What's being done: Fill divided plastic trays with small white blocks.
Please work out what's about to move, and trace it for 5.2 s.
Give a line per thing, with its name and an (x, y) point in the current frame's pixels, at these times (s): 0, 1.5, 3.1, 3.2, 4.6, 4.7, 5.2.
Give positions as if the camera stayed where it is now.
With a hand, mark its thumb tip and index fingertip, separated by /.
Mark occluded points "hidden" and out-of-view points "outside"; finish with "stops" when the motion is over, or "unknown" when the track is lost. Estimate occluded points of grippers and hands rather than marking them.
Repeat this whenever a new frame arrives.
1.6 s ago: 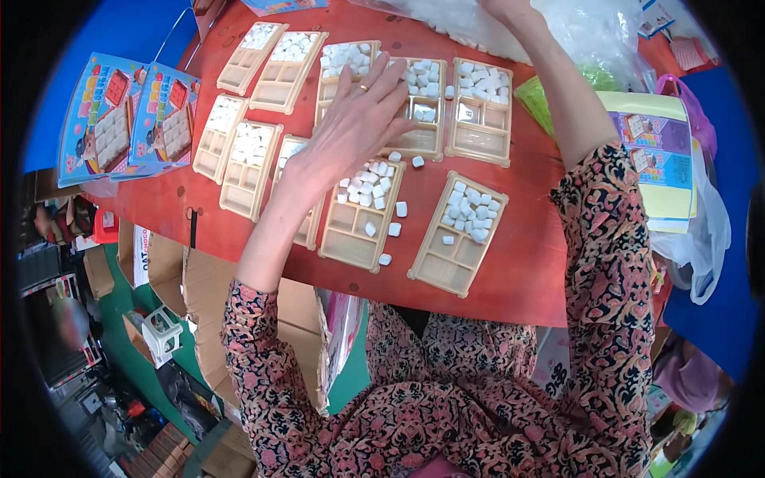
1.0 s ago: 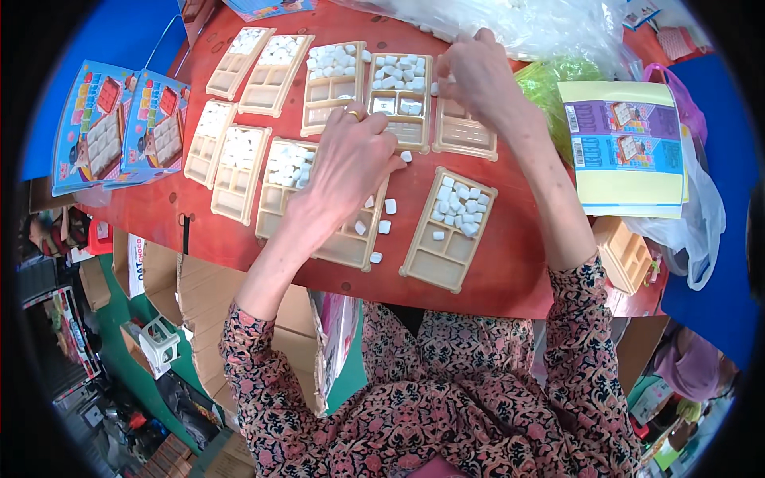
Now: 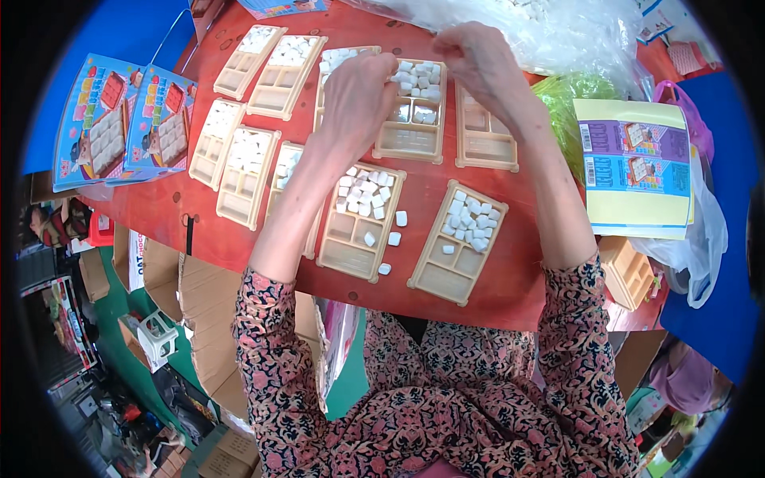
left hand: (391, 83)/(388, 71) (317, 74)/(319, 71) (337, 75)/(334, 69) (337, 75)/(334, 71) (235, 59)/(235, 57) (235, 62)/(234, 58) (208, 82)/(209, 80)
right hand: (446, 53)/(435, 44) (380, 42)/(375, 36) (338, 105)/(343, 59) (338, 106)/(343, 59) (271, 63)/(270, 31) (258, 59)/(257, 32) (261, 64)/(266, 49)

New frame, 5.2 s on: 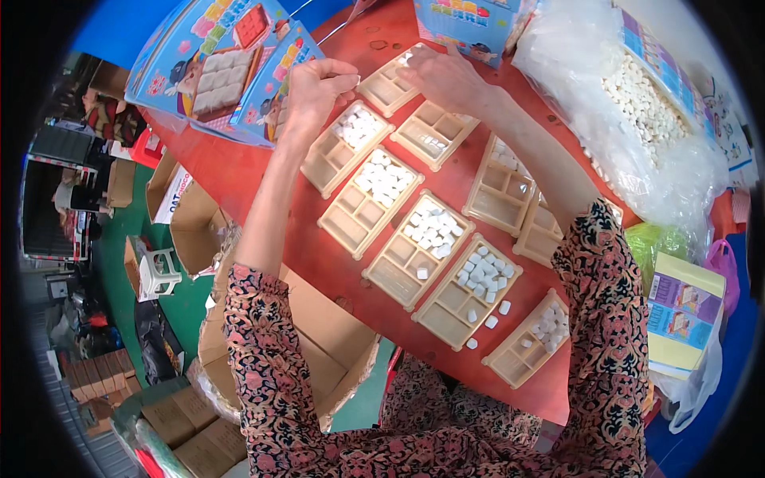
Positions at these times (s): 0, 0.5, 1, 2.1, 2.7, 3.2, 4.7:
left hand: (355, 76)/(355, 74) (354, 116)/(353, 110) (350, 120)/(349, 116) (428, 220)/(428, 214) (416, 197)/(424, 193) (478, 274)/(487, 249) (174, 101)/(195, 93)
right hand: (408, 84)/(414, 69) (406, 88)/(393, 67) (360, 147)/(369, 119) (452, 204)/(447, 196) (440, 224)/(449, 217) (496, 269)/(500, 261) (267, 124)/(257, 99)

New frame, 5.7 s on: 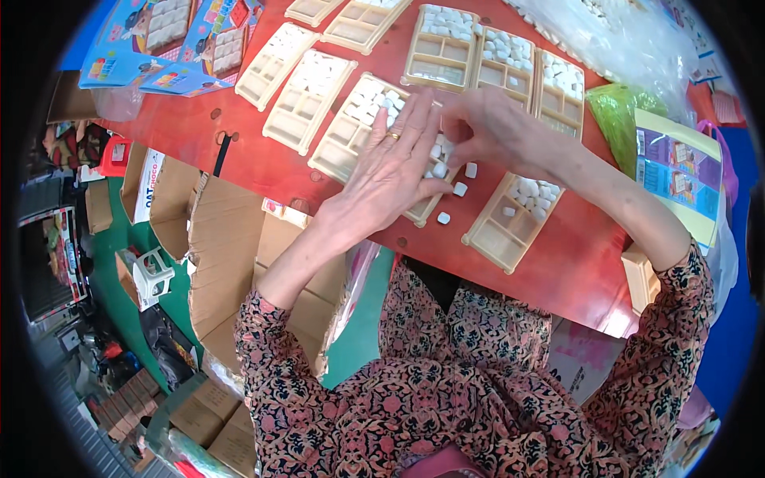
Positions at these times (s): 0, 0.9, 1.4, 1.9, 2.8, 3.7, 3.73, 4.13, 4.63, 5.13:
left hand: (442, 188)/(435, 106) (426, 188)/(423, 113) (437, 199)/(425, 120) (387, 168)/(384, 101) (388, 170)/(373, 103) (399, 158)/(383, 88) (391, 152)/(374, 82) (379, 169)/(377, 110) (373, 172)/(359, 113) (376, 173)/(363, 116)
right hand: (455, 155)/(470, 139) (470, 139)/(464, 122) (439, 213)/(440, 136) (455, 161)/(456, 145) (383, 83)/(393, 79) (476, 184)/(460, 165) (480, 192)/(463, 174) (474, 201)/(469, 192) (475, 186)/(473, 181) (377, 115)/(377, 106)

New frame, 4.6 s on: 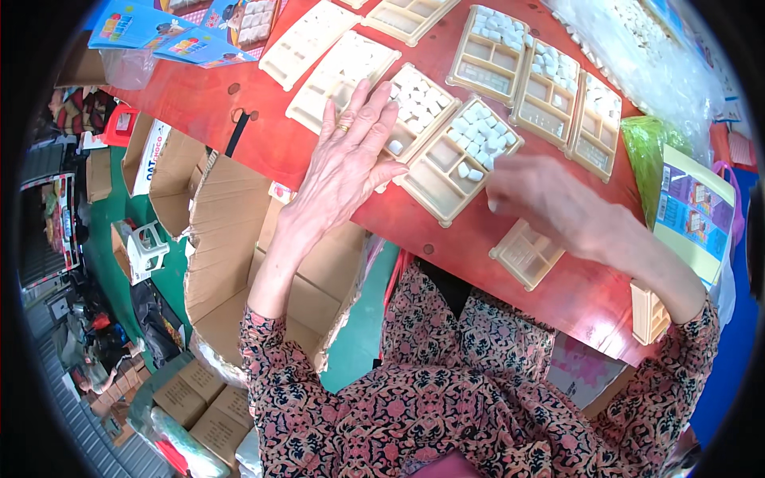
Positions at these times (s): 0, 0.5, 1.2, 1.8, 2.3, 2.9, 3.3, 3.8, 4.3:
left hand: (403, 171)/(395, 107) (405, 171)/(398, 111) (405, 170)/(395, 119) (416, 192)/(419, 116) (374, 104)/(352, 47) (377, 102)/(351, 47) (380, 89)/(356, 38) unknown
right hand: (510, 199)/(508, 194) (415, 111)/(416, 101) (421, 114)/(409, 103) (429, 96)/(432, 86) (391, 50)/(391, 46) (372, 46)/(372, 44) (375, 9)/(366, 5) (362, 32)/(348, 30) outside

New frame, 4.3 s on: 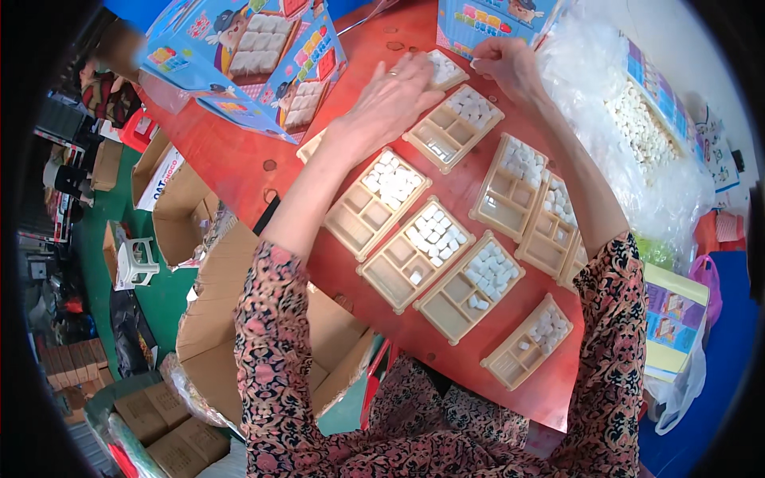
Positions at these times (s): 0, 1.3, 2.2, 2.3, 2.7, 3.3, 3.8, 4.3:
left hand: (435, 98)/(426, 64) (432, 83)/(421, 54) (423, 93)/(429, 71) (421, 99)/(427, 76) (419, 105)/(419, 74) (467, 141)/(470, 102) (476, 171)/(475, 120) (439, 137)/(439, 100)
right hand: (472, 63)/(471, 55) (456, 53)/(452, 53) (439, 80)/(443, 84) (438, 83)/(440, 86) (458, 75)/(459, 75) (495, 111)/(501, 109) (497, 115)/(498, 112) (493, 134)/(495, 131)

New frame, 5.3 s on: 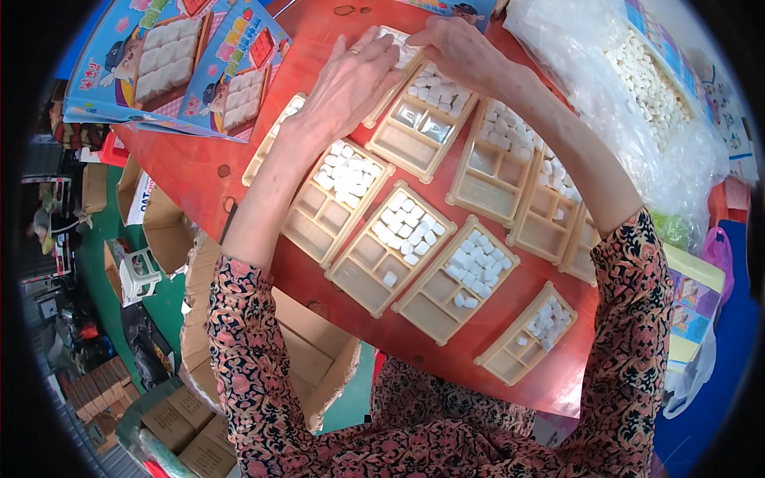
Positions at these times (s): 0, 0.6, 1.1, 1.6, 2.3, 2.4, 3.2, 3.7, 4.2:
left hand: (395, 73)/(395, 51) (400, 89)/(391, 51) (442, 125)/(440, 89) (435, 120)/(434, 77) (403, 88)/(387, 44) (402, 90)/(387, 45) (342, 80)/(345, 70) (369, 215)/(367, 142) (356, 227)/(343, 154)
right hand: (433, 51)/(415, 45) (427, 53)/(407, 48) (483, 86)/(478, 84) (475, 77)/(474, 76) (418, 44)/(394, 37) (416, 45)/(391, 38) (367, 71)/(366, 66) (397, 40)/(398, 39) (397, 106)/(410, 112)

